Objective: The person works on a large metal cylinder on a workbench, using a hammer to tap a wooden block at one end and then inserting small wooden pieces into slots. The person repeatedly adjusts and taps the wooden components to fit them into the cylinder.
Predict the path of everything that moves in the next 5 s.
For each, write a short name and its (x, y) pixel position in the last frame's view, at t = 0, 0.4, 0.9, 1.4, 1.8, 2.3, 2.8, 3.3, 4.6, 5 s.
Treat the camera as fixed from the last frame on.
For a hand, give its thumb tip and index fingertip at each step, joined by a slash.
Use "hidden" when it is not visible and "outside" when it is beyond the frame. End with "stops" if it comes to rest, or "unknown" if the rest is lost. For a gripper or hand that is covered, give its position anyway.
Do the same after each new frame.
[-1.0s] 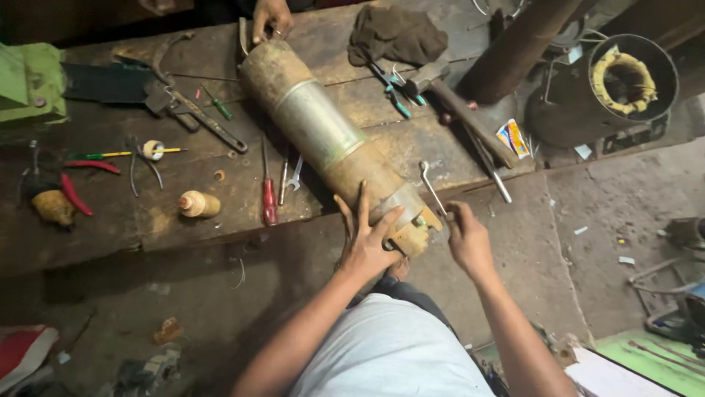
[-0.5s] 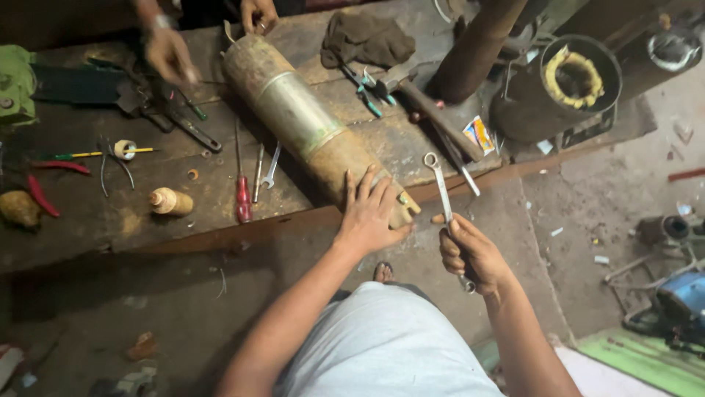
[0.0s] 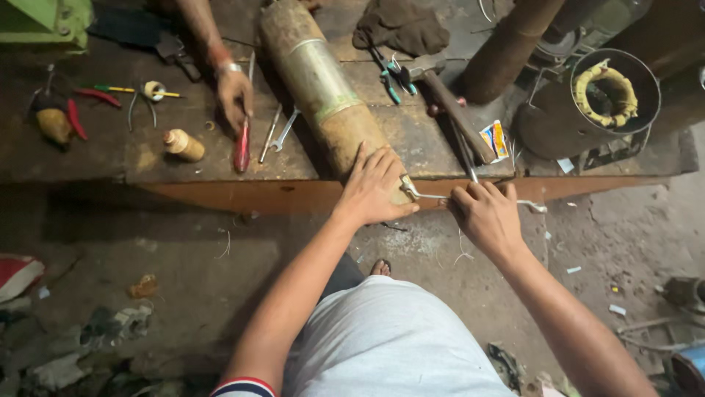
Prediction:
large rusty metal cylinder: (331, 101) (336, 112) (330, 106) (324, 113) (326, 118) (324, 119) (328, 116) (326, 114) (328, 111) (324, 107)
long silver ring spanner: (471, 201) (471, 188) (449, 174) (438, 190) (459, 186) (450, 178) (451, 179) (453, 177) (444, 170) (440, 179)
left hand: (414, 210)/(399, 165) (416, 208)/(402, 177) (410, 203)/(406, 190) (390, 218)/(383, 209) (386, 238)/(387, 184) (400, 202)/(392, 161) (401, 203)/(398, 159) (405, 198)/(399, 159) (405, 200)/(402, 163) (400, 205)/(398, 160)
right hand: (449, 205)/(458, 202) (441, 201)/(449, 194) (443, 180)/(439, 177) (420, 204)/(425, 195) (433, 199)/(440, 190) (419, 206)/(414, 192) (429, 205)/(418, 189) (426, 197)/(430, 189) (423, 205)/(416, 191) (417, 206)/(407, 187)

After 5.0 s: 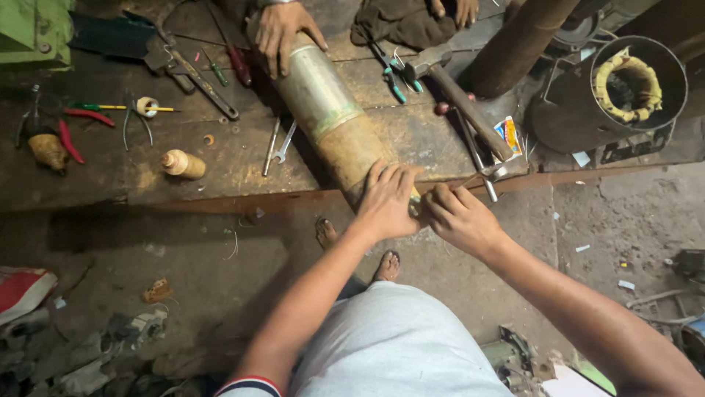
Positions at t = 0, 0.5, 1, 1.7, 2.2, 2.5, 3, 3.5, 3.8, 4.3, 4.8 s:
large rusty metal cylinder: (334, 112) (326, 107) (325, 112) (323, 103) (326, 104) (327, 105) (325, 105) (323, 111) (325, 109) (318, 110) (320, 112)
long silver ring spanner: (463, 186) (476, 181) (461, 185) (450, 196) (461, 180) (471, 194) (447, 198) (450, 182) (470, 178) (448, 189) (463, 185)
left hand: (419, 215)/(417, 167) (412, 224)/(412, 209) (411, 220)/(413, 210) (413, 212)/(415, 201) (410, 220)/(411, 215) (408, 218)/(408, 214) (412, 215)/(411, 204) (403, 222)/(402, 216) stops
right hand: (438, 216)/(428, 196) (448, 195)/(453, 180) (442, 197)/(452, 187) (436, 206)/(431, 192) (444, 197)/(449, 185) (448, 205)/(455, 192) (438, 202)/(431, 189) (436, 197)/(445, 188) (443, 198)/(453, 186) (427, 208)/(424, 193) (439, 205)/(446, 194)

